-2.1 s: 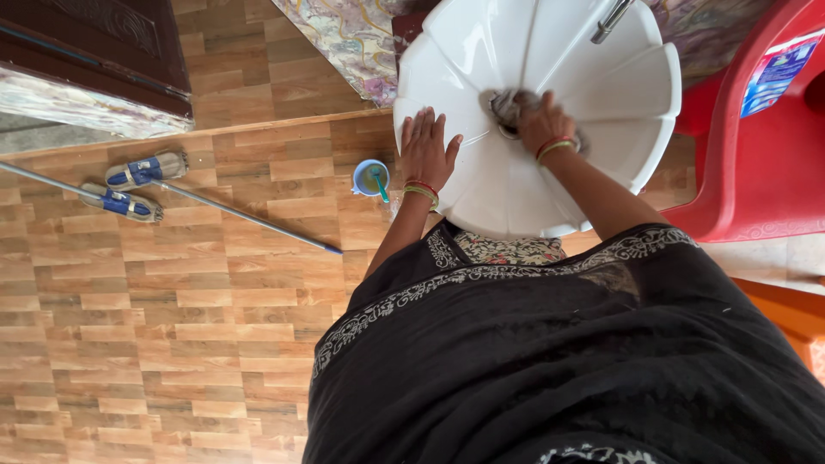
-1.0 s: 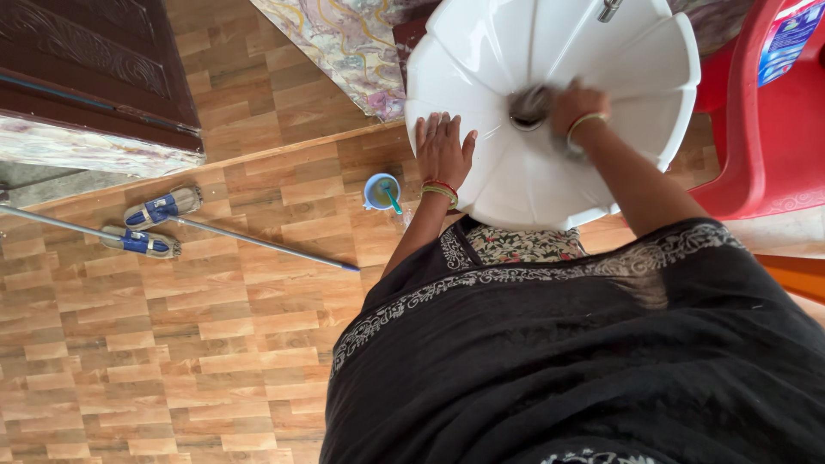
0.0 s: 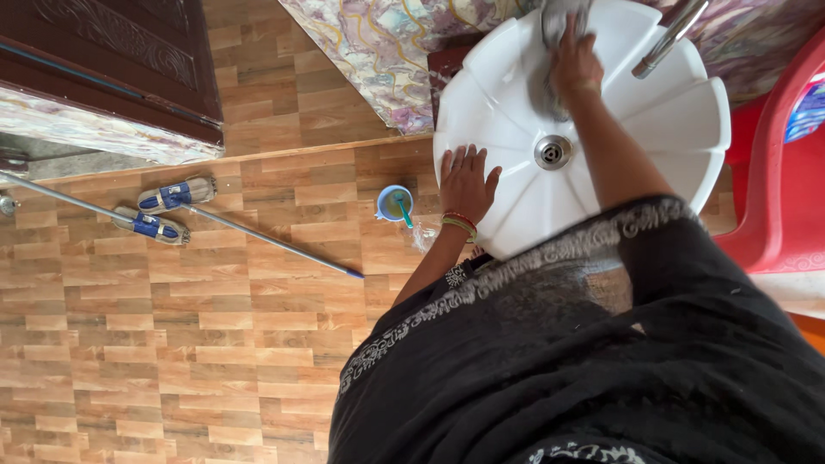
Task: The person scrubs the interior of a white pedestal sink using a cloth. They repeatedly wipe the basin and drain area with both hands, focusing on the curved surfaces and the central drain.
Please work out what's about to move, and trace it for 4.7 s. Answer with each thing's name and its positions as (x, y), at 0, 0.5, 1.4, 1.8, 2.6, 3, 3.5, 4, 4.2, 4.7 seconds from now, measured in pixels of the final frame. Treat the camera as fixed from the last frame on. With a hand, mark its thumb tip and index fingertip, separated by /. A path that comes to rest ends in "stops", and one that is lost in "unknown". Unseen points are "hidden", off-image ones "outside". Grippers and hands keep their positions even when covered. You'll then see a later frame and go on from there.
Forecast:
grey cleaning cloth: (562, 39) (470, 94) (531, 111) (552, 48) (590, 119) (538, 169) (654, 73) (645, 69) (636, 97) (624, 168)
left hand: (497, 168)/(482, 151) (485, 170)/(468, 134) stops
right hand: (555, 54)/(576, 13) (463, 109)/(481, 80) (539, 123)/(541, 90) (545, 31)/outside (601, 116)/(606, 82) (526, 216)/(539, 163) (636, 92)/(641, 64) (646, 82)/(642, 53) (628, 104)/(630, 71) (613, 183)/(617, 158)

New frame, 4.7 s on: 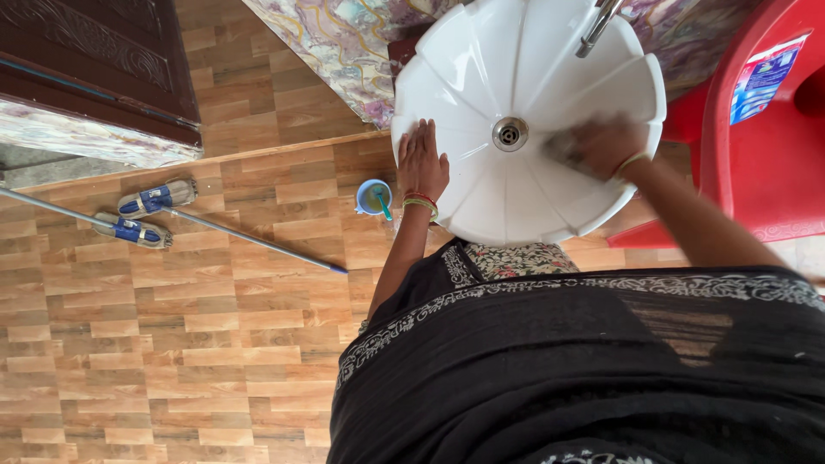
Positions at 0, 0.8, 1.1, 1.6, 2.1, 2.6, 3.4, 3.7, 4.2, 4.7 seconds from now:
grey cleaning cloth: (577, 147) (455, 169) (440, 122) (422, 76) (494, 34) (524, 27) (569, 25) (498, 52) (534, 13) (534, 108)
left hand: (443, 157)/(429, 121) (454, 144)/(424, 108) (458, 146)/(419, 105) (451, 146)/(414, 105) (449, 150)/(424, 105) (449, 153)/(425, 108) (452, 156)/(426, 111) (451, 156)/(424, 111) (452, 159)/(427, 113) (453, 163)/(427, 117)
right hand: (567, 162)/(571, 138) (462, 185)/(453, 154) (438, 140)/(419, 122) (445, 79)/(404, 69) (492, 51)/(480, 22) (537, 42)/(518, 15) (574, 41)/(573, 3) (505, 58)/(495, 21) (542, 41)/outside (525, 125)/(534, 83)

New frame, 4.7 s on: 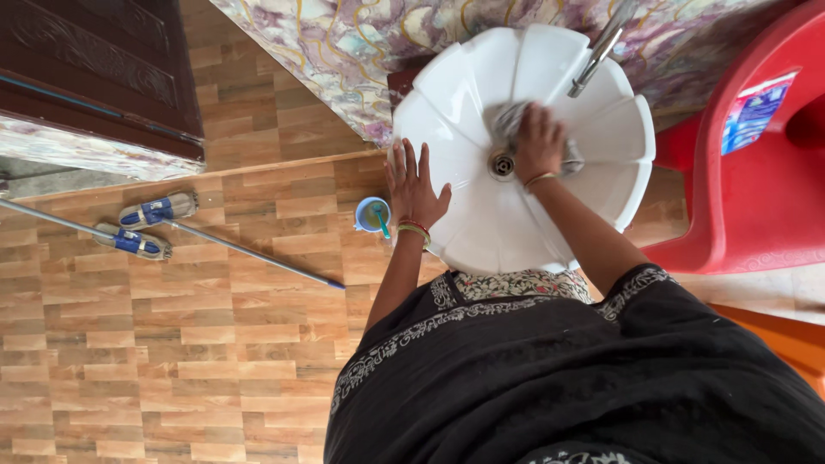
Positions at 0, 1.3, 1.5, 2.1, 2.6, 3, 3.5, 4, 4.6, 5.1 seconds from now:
grey cleaning cloth: (526, 131) (568, 181) (525, 163) (508, 201) (453, 197) (432, 156) (505, 161) (475, 141) (488, 36) (519, 134)
left hand: (447, 186)/(421, 142) (436, 181)/(418, 140) (437, 178)/(417, 138) (444, 170)/(417, 138) (434, 169)/(411, 131) (441, 171)/(409, 130) (447, 168)/(414, 132) (442, 163)/(412, 132) (444, 167)/(413, 133) (448, 168)/(414, 133)
right hand: (518, 148)/(526, 108) (567, 194)/(559, 171) (528, 178)/(523, 147) (505, 214)/(502, 201) (441, 216)/(430, 205) (427, 170)/(424, 147) (501, 175)/(497, 153) (485, 156)/(469, 142) (486, 53)/(476, 32) (507, 143)/(491, 129)

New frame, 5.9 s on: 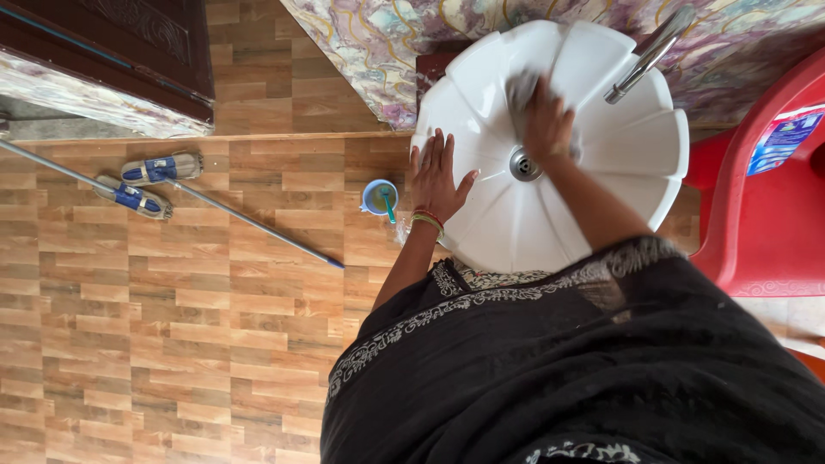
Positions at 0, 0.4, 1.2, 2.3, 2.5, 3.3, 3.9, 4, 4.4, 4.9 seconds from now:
grey cleaning cloth: (528, 101) (533, 46) (539, 49) (606, 105) (517, 158) (540, 179) (560, 186) (543, 179) (555, 255) (464, 230)
left hand: (474, 171)/(447, 133) (475, 175)/(449, 136) (478, 179)/(450, 136) (479, 174)/(454, 135) (479, 176)/(453, 137) (478, 172)/(454, 136) (481, 168)/(456, 132) (479, 167)/(455, 132) (478, 165)/(455, 130) (466, 158)/(444, 117)
right hand: (533, 119)/(536, 83) (530, 62)/(516, 26) (543, 75)/(533, 39) (610, 117)/(606, 86) (522, 178)/(518, 142) (531, 191)/(530, 181) (553, 196)/(551, 183) (537, 194)/(532, 185) (552, 262)/(548, 255) (457, 234)/(457, 220)

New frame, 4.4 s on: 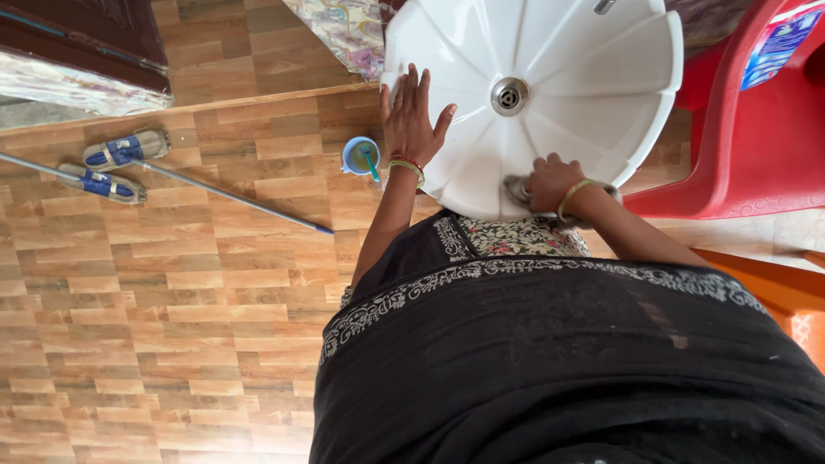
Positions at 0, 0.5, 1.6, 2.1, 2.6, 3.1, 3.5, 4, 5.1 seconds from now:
grey cleaning cloth: (541, 193) (446, 179) (492, 177) (512, 172) (515, 97) (539, 113) (526, 190) (515, 153) (530, 130)
left hand: (452, 105)/(424, 69) (438, 98)/(409, 55) (490, 189)/(495, 142) (495, 176)/(499, 139) (495, 113)/(497, 80) (518, 122)/(520, 92) (502, 197)/(501, 188) (500, 141)/(499, 137) (510, 125)/(509, 123)
right hand: (539, 200)/(534, 194) (439, 183)/(438, 169) (493, 191)/(492, 163) (508, 172)/(507, 142) (513, 103)/(514, 74) (531, 121)/(528, 98) (536, 189)/(537, 183) (520, 152)/(526, 147) (521, 119)/(520, 116)

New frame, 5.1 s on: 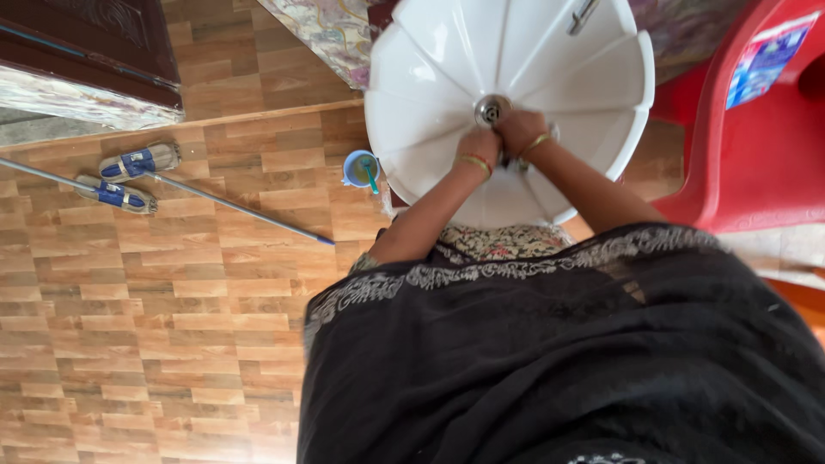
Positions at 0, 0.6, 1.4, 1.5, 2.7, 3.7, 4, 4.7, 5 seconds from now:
grey cleaning cloth: (511, 144) (539, 112) (496, 124) (497, 122) (475, 7) (413, 53) (445, 107) (393, 123) (474, 124)
left hand: (491, 139)/(490, 137) (516, 138)/(520, 138) (484, 133)/(488, 105) (484, 136)/(487, 113) (454, 6)/outside (396, 56)/(394, 51) (430, 90)/(421, 80) (382, 83)/(381, 83) (462, 112)/(459, 107)
right hand: (502, 133)/(501, 131) (519, 108)/(519, 107) (503, 122)/(491, 112) (505, 121)/(491, 113) (478, 1)/outside (418, 43)/(404, 39) (451, 108)/(436, 96) (397, 119)/(388, 89) (480, 133)/(470, 122)

